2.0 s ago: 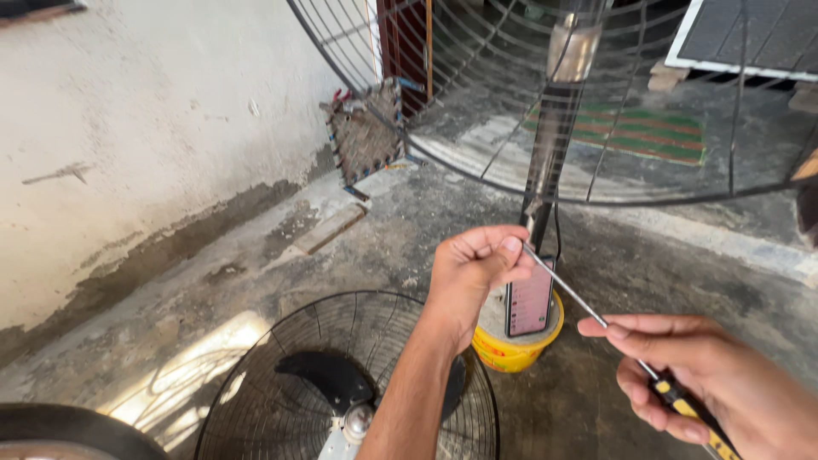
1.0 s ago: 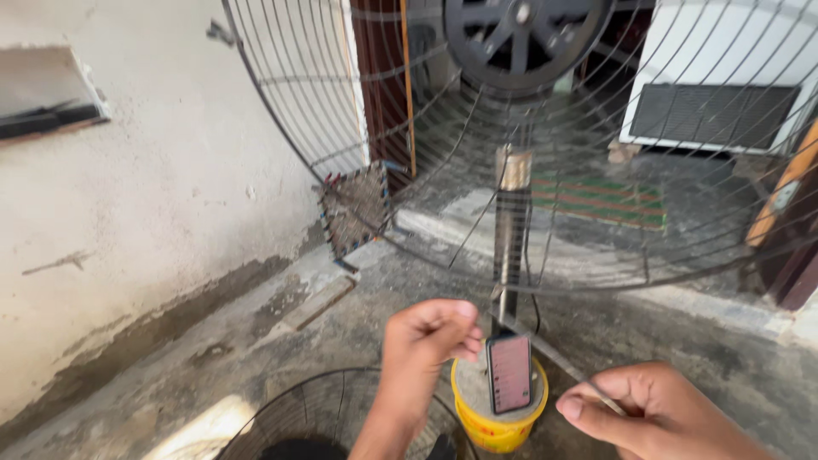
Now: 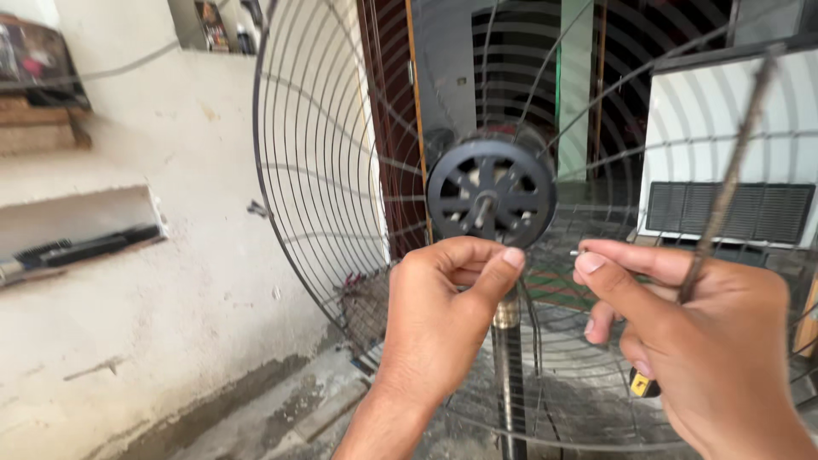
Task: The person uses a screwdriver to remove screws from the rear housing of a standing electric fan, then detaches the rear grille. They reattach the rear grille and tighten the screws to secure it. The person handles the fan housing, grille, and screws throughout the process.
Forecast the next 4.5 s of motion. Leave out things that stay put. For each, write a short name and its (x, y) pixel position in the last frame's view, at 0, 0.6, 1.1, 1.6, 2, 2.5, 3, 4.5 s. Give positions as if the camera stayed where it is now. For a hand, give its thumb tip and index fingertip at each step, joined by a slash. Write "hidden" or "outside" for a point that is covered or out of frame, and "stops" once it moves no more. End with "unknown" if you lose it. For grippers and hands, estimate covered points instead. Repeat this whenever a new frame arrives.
yellow and black screwdriver: (700, 256) (719, 259) (706, 247) (731, 197) (700, 206) outside outside (510, 130)
small silver screw: (575, 253) (611, 240) (607, 226) (601, 172) (643, 139) (721, 77) outside hidden
black wire rear fan grille: (496, 194) (496, 194) (496, 194) (496, 194) (496, 194) (496, 194) (496, 194) (509, 371)
left hand: (519, 254)/(513, 262) (566, 213)/(557, 188) (557, 182)/(536, 177) (543, 186)/(537, 189) (573, 105)/(539, 107) outside outside (569, 24)/(529, 191)
right hand: (596, 265)/(588, 250) (628, 245)/(617, 244) (624, 241)/(616, 231) (616, 180)/(612, 175) (585, 214)/(578, 208) (776, 39)/(738, 99) outside (544, 122)/(532, 149)

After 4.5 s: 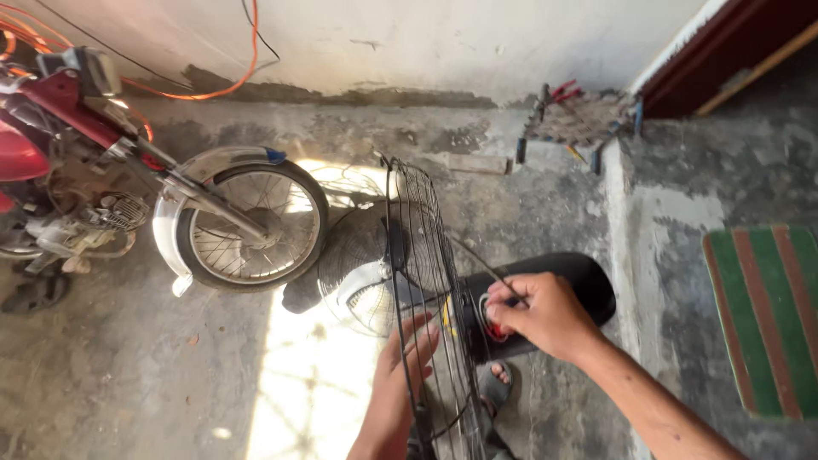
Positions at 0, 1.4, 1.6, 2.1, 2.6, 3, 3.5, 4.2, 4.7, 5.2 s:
yellow and black screwdriver: (505, 285) (514, 290) (540, 277) (533, 295) (541, 300) (541, 298) (578, 310) (500, 201) (501, 167) (495, 163)
black wire rear fan grille: (432, 313) (445, 320) (435, 314) (444, 311) (446, 276) (459, 246) (463, 242) (455, 250) (433, 253) (435, 252)
standing fan with black motor housing: (543, 300) (543, 300) (543, 300) (543, 300) (519, 308) (520, 304) (530, 310) (552, 326) stops
left hand: (427, 338)/(425, 324) (460, 316)/(459, 304) (450, 312)/(453, 301) (456, 297)/(463, 290) (457, 267)/(464, 278) (473, 240)/(479, 250) (474, 238)/(482, 247) (393, 244)/(421, 276) (375, 348)/(325, 333) (450, 321)/(429, 322)
right hand: (491, 310)/(491, 303) (512, 309)/(510, 301) (527, 281)/(526, 271) (532, 272)/(535, 262) (545, 277)/(554, 272) (545, 283)/(562, 278) (583, 267)/(590, 262) (499, 186)/(485, 179) (487, 170)/(472, 158) (474, 170)/(466, 158)

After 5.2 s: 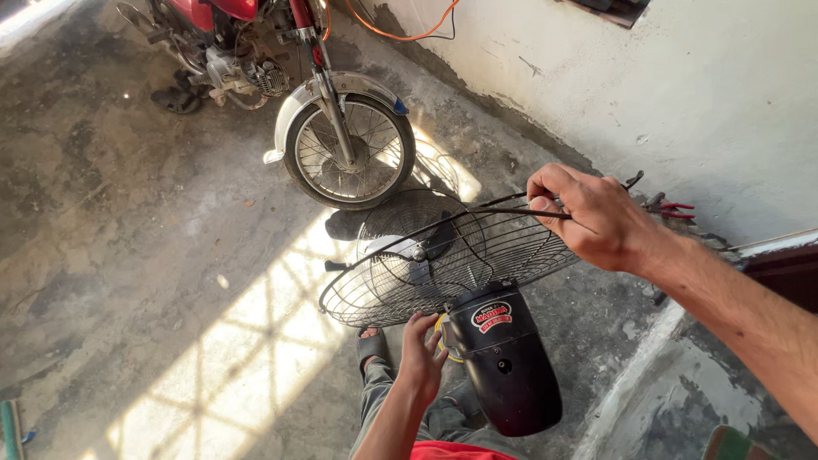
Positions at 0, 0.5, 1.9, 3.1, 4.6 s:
yellow and black screwdriver: (557, 215) (567, 220) (541, 235) (483, 244) (595, 229)
black wire rear fan grille: (463, 258) (462, 251) (457, 274) (443, 281) (474, 281)
standing fan with black motor housing: (505, 360) (505, 360) (498, 363) (485, 372) (512, 357)
left hand: (434, 317)/(417, 310) (410, 299)/(418, 287) (473, 348)/(459, 347) (499, 363)/(461, 340) (375, 306)/(384, 312)
right hand: (537, 209)/(538, 196) (546, 216)/(544, 201) (520, 197)/(530, 196) (463, 217)/(475, 211) (572, 202)/(576, 198)

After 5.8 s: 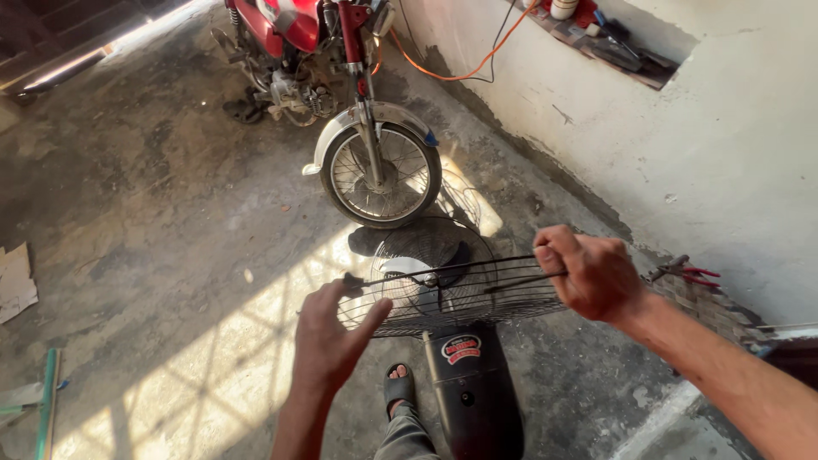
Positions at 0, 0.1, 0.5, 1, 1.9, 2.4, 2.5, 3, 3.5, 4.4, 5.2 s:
yellow and black screwdriver: (557, 275) (544, 269) (549, 266) (535, 271) (537, 273) (587, 286) (590, 321) (531, 326) (532, 320) (536, 319) (545, 430)
black wire rear fan grille: (458, 296) (454, 296) (449, 297) (447, 294) (444, 298) (466, 286) (470, 286) (472, 285) (474, 286) (472, 284) (465, 292)
left hand: (392, 305)/(363, 288) (382, 305)/(353, 290) (385, 306)/(355, 292) (376, 305)/(352, 300) (384, 301)/(331, 251) (473, 295)/(466, 271) (474, 296)/(466, 267) (474, 294)/(465, 272) stops
right hand: (540, 246)/(546, 246) (533, 245)/(540, 243) (532, 240)/(535, 241) (521, 244)/(527, 243) (522, 245)/(528, 244) (582, 252)/(580, 259) (554, 307)/(549, 307) (495, 325)/(498, 322) (490, 323)/(494, 322) (490, 329)/(492, 321) (564, 454)/(537, 417)

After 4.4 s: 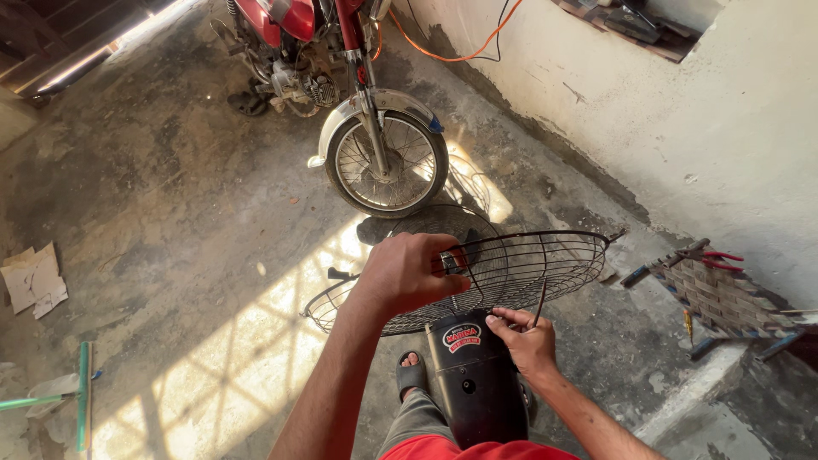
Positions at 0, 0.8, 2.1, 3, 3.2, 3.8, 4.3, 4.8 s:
yellow and black screwdriver: (538, 309) (544, 424) (446, 358) stops
right hand: (490, 320)/(493, 311) (563, 448)/(536, 410) (466, 347)/(463, 331) (496, 317)/(499, 313) (494, 314)/(499, 314) stops

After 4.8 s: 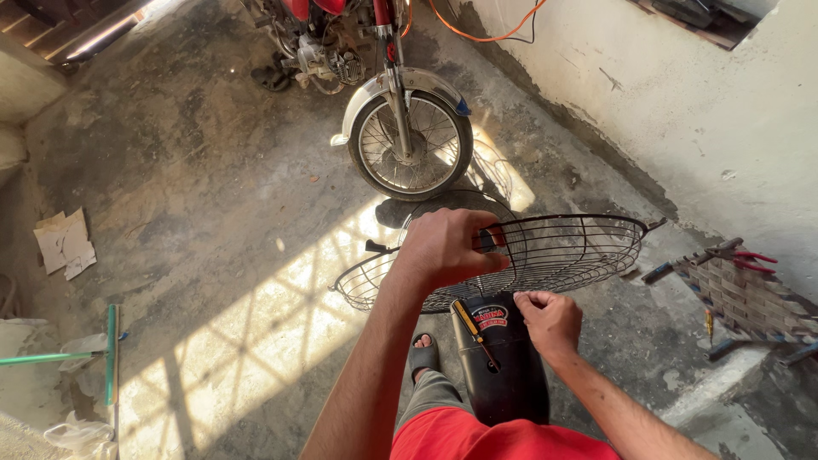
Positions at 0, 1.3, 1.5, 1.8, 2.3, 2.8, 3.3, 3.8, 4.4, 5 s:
left hand: (503, 267)/(495, 243) (506, 265)/(494, 244) (504, 266)/(494, 244) (504, 265)/(494, 244) (504, 265)/(494, 244) (505, 264)/(494, 243) (505, 263)/(492, 243) (506, 263)/(493, 241) (505, 262)/(490, 239) (473, 246)/(470, 203)

